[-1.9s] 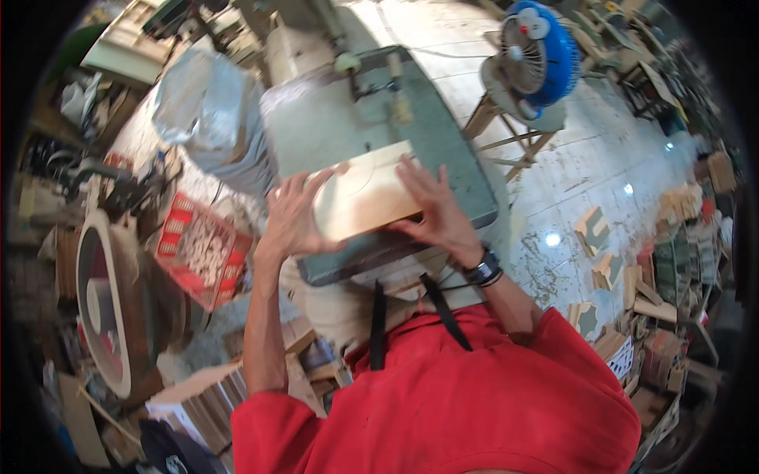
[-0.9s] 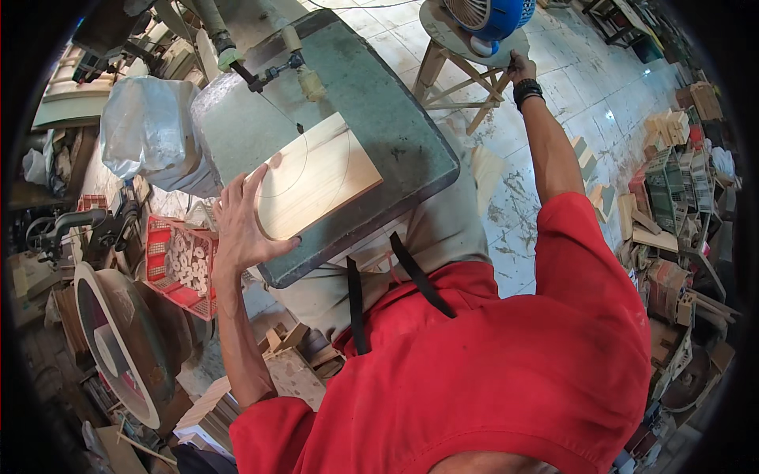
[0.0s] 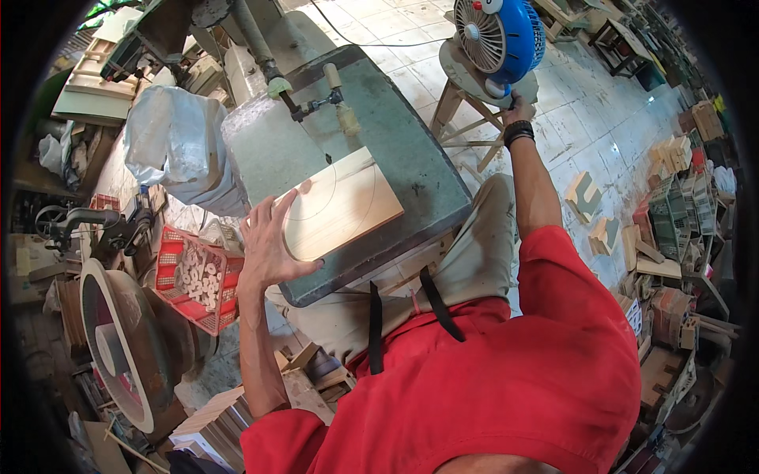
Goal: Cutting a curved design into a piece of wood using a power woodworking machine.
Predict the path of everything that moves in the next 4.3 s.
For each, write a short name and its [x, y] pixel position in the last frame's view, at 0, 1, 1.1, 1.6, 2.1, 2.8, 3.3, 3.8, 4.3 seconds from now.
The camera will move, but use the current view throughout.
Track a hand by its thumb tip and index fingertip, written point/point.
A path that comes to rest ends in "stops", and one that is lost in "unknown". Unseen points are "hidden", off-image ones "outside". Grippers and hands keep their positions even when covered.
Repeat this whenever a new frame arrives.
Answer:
pale wooden board with curved pencil lines: [327, 211] [327, 206] [322, 211] [323, 210] [325, 209] [319, 213] [320, 214] [315, 239] [300, 229]
blue cartoon-face fan: [499, 36] [559, 88] [549, 90] [555, 94] [550, 104] stops
round-top wooden stool: [482, 95] [515, 148] [506, 146] [511, 149] [502, 154] stops
left hand: [311, 266]/[289, 194] [317, 259]/[294, 189] [315, 263]/[291, 192] [318, 257]/[294, 187] [321, 259]/[294, 189] [319, 264]/[267, 187] [317, 265]/[272, 189] [312, 296]/[280, 227] [328, 255]/[303, 184]
right hand: [507, 88]/[513, 88] [550, 156]/[551, 154] [548, 156]/[549, 155] [555, 159]/[554, 155] [519, 199]/[533, 189] [376, 227]/[368, 156] [378, 225]/[368, 156] [380, 239]/[366, 193] [356, 206]/[354, 180]

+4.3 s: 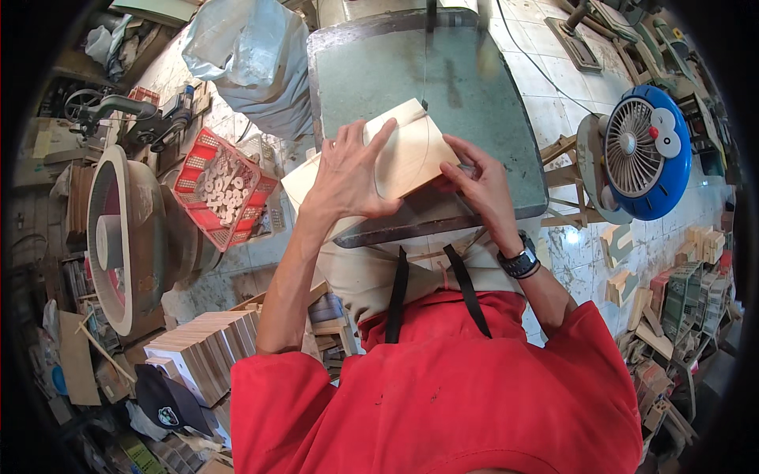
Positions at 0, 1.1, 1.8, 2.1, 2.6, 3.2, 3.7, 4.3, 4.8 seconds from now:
pale wooden board with curved pencil lines: [372, 165] [371, 155] [369, 154] [373, 168] [449, 196] [462, 185] [492, 155] [497, 135] [495, 130]
left hand: [391, 202]/[392, 120] [395, 188]/[397, 109] [395, 186]/[395, 108] [397, 210]/[405, 131] [467, 240]/[477, 168] [406, 190]/[391, 147] [448, 187]/[434, 146] [444, 173]/[441, 142] [445, 167]/[439, 137]
right hand: [441, 163]/[444, 137] [445, 147]/[443, 129] [443, 147]/[442, 126] [458, 163]/[453, 152] [497, 181]/[489, 155] [527, 193]/[522, 178] [545, 132]/[553, 113] [533, 104]/[529, 104] [531, 99]/[528, 99]

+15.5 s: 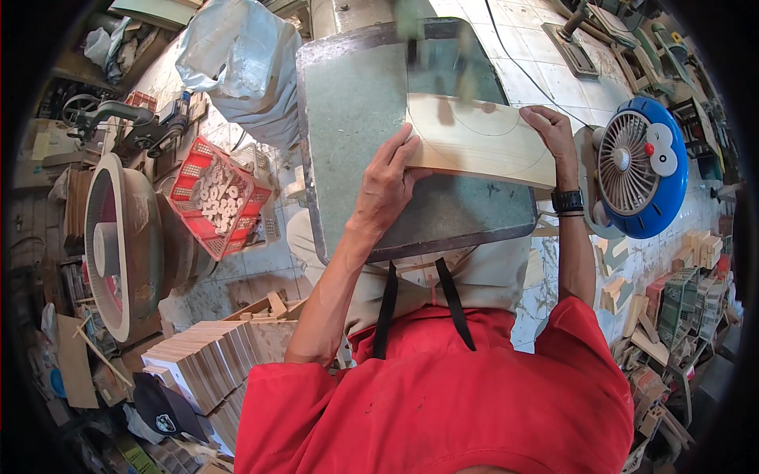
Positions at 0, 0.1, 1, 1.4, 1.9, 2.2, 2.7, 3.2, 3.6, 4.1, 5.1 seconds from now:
left hand: [423, 170]/[419, 139] [423, 170]/[418, 138] [418, 166]/[414, 137] [415, 164]/[412, 136] [413, 163]/[412, 134] [412, 162]/[412, 133] [410, 160]/[412, 131] [412, 159]/[410, 131] [409, 157]/[409, 128] [406, 156]/[408, 127] [404, 152]/[407, 125]
right hand: [521, 110]/[519, 112] [521, 110]/[518, 112] [524, 115]/[521, 117] [524, 117]/[521, 118] [524, 118]/[521, 118] [524, 116]/[521, 117] [524, 116]/[520, 116] [524, 118]/[521, 116] [525, 123]/[523, 122] [524, 123]/[522, 123] [522, 170]/[539, 124]

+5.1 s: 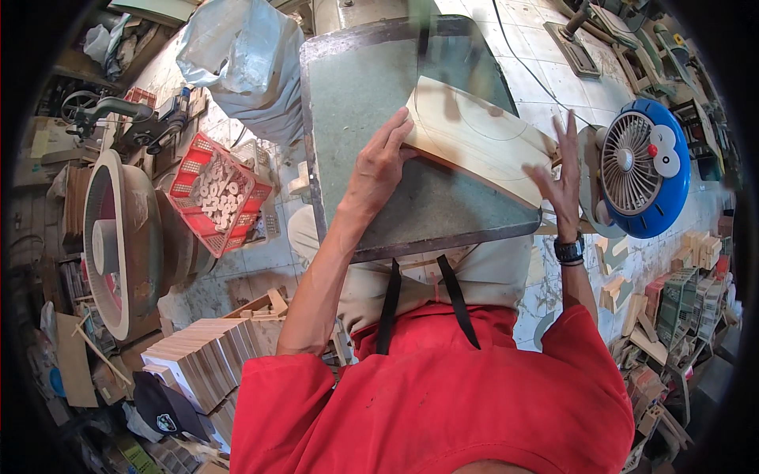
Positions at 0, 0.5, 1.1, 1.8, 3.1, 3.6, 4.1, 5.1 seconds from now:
left hand: [408, 149]/[412, 122] [403, 148]/[411, 121] [411, 150]/[411, 116] [409, 148]/[407, 114] [403, 143]/[405, 108] [462, 166]/[396, 110] [462, 168]/[396, 107] [457, 165]/[398, 104]
right hand: [527, 169]/[543, 123] [520, 226]/[510, 169] [517, 223]/[510, 168] [515, 225]/[508, 169] [509, 227]/[503, 167] [512, 228]/[498, 170] [509, 229]/[497, 170] [503, 230]/[494, 171]

